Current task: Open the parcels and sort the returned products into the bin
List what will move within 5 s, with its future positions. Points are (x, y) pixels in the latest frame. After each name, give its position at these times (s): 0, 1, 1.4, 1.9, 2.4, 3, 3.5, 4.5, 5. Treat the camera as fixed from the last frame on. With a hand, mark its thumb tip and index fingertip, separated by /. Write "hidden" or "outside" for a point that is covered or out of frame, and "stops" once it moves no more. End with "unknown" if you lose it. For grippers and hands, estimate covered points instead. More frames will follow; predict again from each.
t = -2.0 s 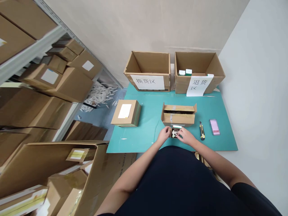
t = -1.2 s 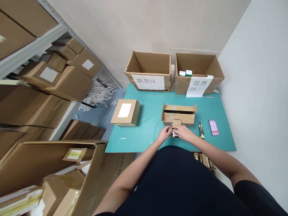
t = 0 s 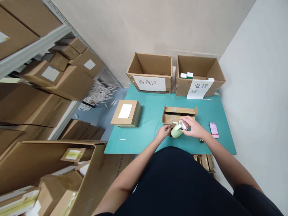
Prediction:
pale green bottle: (179, 129) (180, 122) (183, 126) (182, 125) (181, 124) (180, 121) (179, 123) (180, 127) (180, 135)
left hand: (170, 129)/(171, 127) (182, 136)/(177, 121) (179, 137)/(183, 127) (177, 138)/(181, 127) (177, 136)/(180, 126) (179, 134)/(174, 122) (180, 138)/(178, 124) (175, 136)/(173, 124) (173, 133)/(170, 125)
right hand: (183, 130)/(178, 119) (188, 115)/(184, 104) (192, 112)/(184, 104) (193, 110)/(185, 104) (191, 112)/(187, 104) (186, 110)/(186, 103) (182, 115)/(182, 106) (181, 128)/(181, 113) (181, 140)/(182, 125)

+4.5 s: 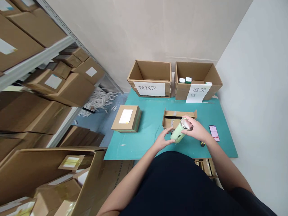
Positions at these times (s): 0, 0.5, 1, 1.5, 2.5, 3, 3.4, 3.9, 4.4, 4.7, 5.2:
pale green bottle: (180, 131) (181, 139) (179, 135) (177, 135) (178, 137) (177, 139) (176, 139) (175, 140) hidden hidden hidden
small white and green product box: (173, 134) (174, 135) (174, 138) (174, 139) (174, 139) (175, 138) (174, 138) (175, 138) (176, 139) stops
left hand: (175, 140)/(173, 128) (174, 137)/(171, 129) (171, 136)/(173, 133) (172, 137)/(174, 133) (172, 134)/(172, 134) (173, 132)/(173, 134) (173, 133)/(173, 134) (173, 132)/(172, 135) (174, 135)/(174, 134) (172, 135)/(173, 133) (175, 140)/(174, 136)
right hand: (181, 132)/(181, 117) (182, 144)/(182, 129) (179, 139)/(181, 127) (181, 138)/(183, 128) (178, 141)/(178, 129) (176, 145)/(172, 134) (176, 144)/(172, 135) (176, 145)/(171, 137) (178, 143)/(174, 140) (183, 134)/(181, 132) (180, 140)/(177, 137)

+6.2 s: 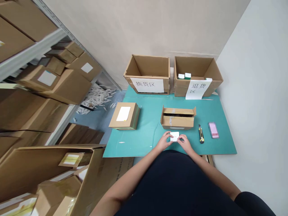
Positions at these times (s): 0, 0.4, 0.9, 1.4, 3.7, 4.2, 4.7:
small white and green product box: (175, 137) (175, 137) (174, 138) (176, 136) (190, 80) (192, 78) (194, 78)
left hand: (172, 142)/(173, 138) (173, 143)/(173, 134) (172, 144)/(172, 132) (174, 143)/(174, 129) unknown
right hand: (177, 140)/(178, 140) (176, 140)/(178, 131) (176, 145)/(175, 132) (179, 143)/(179, 128) (191, 83)/(192, 80) (195, 74)/(193, 73) (202, 85)/(199, 83)

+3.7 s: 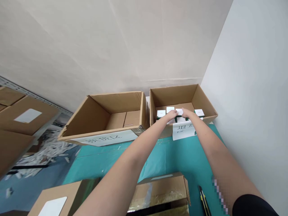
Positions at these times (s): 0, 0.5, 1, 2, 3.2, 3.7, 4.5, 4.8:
long cardboard carton with slit tape: (158, 198) (158, 198) (158, 198) outside outside outside outside outside
right hand: (181, 117)/(181, 111) (183, 107)/(181, 105) (197, 140)/(192, 134) outside unknown

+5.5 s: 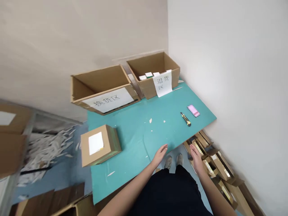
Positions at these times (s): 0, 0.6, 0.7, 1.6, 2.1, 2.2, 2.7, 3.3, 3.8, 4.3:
taped cardboard parcel with white label: (100, 145) (100, 145) (100, 145) (102, 146) (131, 137) (136, 135) (158, 133) (156, 126) (157, 127) (157, 129)
left hand: (168, 147)/(168, 144) (137, 155)/(138, 152) (129, 159)/(129, 156) (102, 156)/(101, 158) (125, 149)/(120, 147) (128, 148)/(125, 145) (146, 141)/(144, 138) (139, 132)/(143, 132) (145, 132)/(144, 131) (150, 141)/(145, 136)
right hand: (192, 149)/(191, 144) (167, 138)/(166, 136) (159, 137)/(158, 135) unknown

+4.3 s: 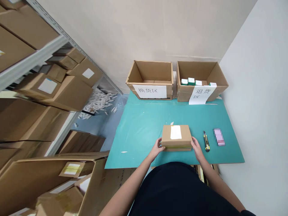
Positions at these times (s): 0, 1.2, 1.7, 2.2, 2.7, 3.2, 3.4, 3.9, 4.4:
taped cardboard parcel with white label: (176, 137) (178, 142) (178, 138) (178, 142) (178, 133) (178, 134) (178, 135) (184, 131) (179, 132)
left hand: (166, 147)/(163, 137) (166, 139)/(165, 135) (164, 140)/(163, 135) (167, 138)/(166, 135) (167, 139)/(165, 132) (165, 136)/(165, 132) (164, 136)/(164, 132) (171, 136)/(170, 131) (169, 138)/(167, 131)
right hand: (192, 141)/(191, 137) (190, 140)/(189, 135) (193, 139)/(192, 135) (189, 138)/(189, 135) (194, 136)/(192, 132) (189, 137)/(191, 130) (191, 140)/(187, 133) (197, 136)/(197, 133) (190, 135)/(190, 128)

